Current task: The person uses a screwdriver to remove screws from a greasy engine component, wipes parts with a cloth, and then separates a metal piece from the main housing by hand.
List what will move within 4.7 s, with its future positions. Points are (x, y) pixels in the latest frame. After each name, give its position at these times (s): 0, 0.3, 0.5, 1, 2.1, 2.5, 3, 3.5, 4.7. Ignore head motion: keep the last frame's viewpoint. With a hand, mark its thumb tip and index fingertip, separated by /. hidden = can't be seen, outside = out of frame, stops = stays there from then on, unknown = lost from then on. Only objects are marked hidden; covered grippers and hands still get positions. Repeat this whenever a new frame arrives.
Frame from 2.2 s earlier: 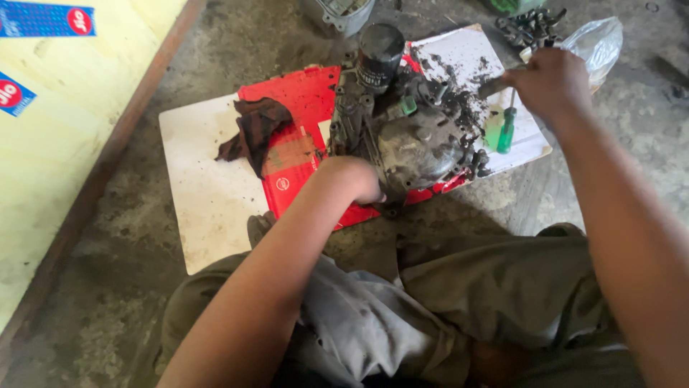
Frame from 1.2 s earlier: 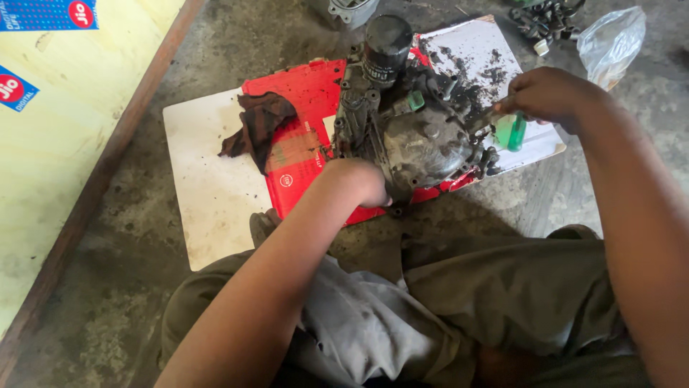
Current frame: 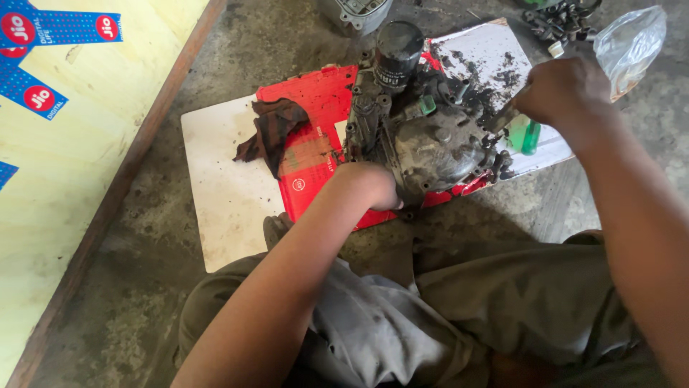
flat metal scraper blade: (508, 112) (498, 106) (492, 118) (469, 97) (436, 121) (459, 107) (434, 101) (504, 102) (407, 137)
left hand: (401, 208)/(384, 192) (403, 208)/(386, 193) (402, 208)/(386, 192) (399, 210)/(384, 194) (398, 206)/(385, 192) (403, 205)/(392, 189) (396, 190)/(384, 177) (378, 142)/(358, 134) (364, 120)/(365, 113)
right hand: (516, 100)/(534, 94) (509, 98)/(529, 88) (501, 107)/(518, 98) (472, 92)/(497, 92) (460, 133)/(458, 132) (463, 105)/(478, 100) (441, 94)/(460, 92) (517, 91)/(525, 101) (411, 139)/(412, 130)

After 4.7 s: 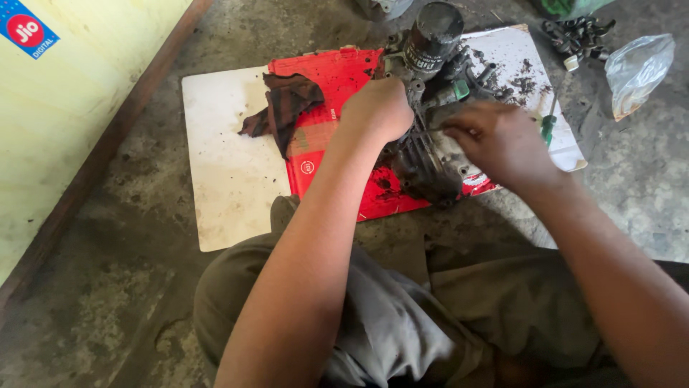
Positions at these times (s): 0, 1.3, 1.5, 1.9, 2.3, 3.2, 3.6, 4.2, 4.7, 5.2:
greasy engine cover with black oil filter: (439, 113) (451, 109) (448, 109) (412, 112) (413, 117) (409, 96) (416, 111) (418, 111) (403, 114) (413, 114)
flat metal scraper blade: (441, 133) (532, 118) (536, 101) (549, 48) (501, 168) (500, 69) (478, 98) (445, 112) (426, 83) (468, 39)
left hand: (395, 109)/(394, 102) (449, 53)/outside (443, 53)/(445, 4) (382, 85)/(332, 62) (376, 96)/(337, 69) (381, 90)/(344, 48) (393, 92)/(363, 70) (346, 102)/(360, 76) (343, 102)/(350, 100) (357, 106)/(354, 94)
right hand: (446, 135)/(448, 126) (504, 140)/(518, 137) (549, 95)/(542, 96) (582, 53)/(571, 50) (521, 156)/(523, 146) (520, 85)/(515, 85) (504, 82)/(499, 90) (460, 105)/(458, 115) (451, 65)/(446, 70) (486, 35)/(482, 37)

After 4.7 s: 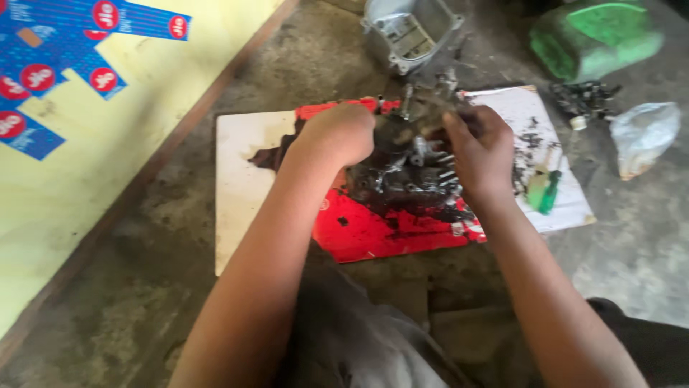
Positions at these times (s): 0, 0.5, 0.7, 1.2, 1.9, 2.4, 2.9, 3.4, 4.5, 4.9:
greasy engine cover with black oil filter: (409, 153) (418, 154) (415, 151) (412, 149) (412, 148) (409, 149) (412, 151) (417, 147) (450, 160) (444, 168)
flat metal scraper blade: (431, 126) (472, 86) (422, 100) (429, 74) (435, 65) (426, 72) (425, 113) (494, 150) hidden hidden
left hand: (352, 141)/(360, 138) (365, 145)/(363, 133) (370, 146)/(358, 142) (364, 138)/(363, 138) (366, 142)/(367, 140) (364, 138)/(367, 133) (402, 96)/(366, 115) (439, 141)/(397, 126) (430, 184)/(395, 91) (439, 189)/(375, 140)
right hand: (454, 111)/(450, 115) (490, 83)/(486, 85) (440, 65)/(434, 59) (449, 53)/(449, 43) (445, 58)/(442, 55) (442, 61)/(439, 60) (444, 92)/(443, 89) (508, 127)/(515, 127) (595, 51)/(581, 57) (525, 123)/(523, 126)

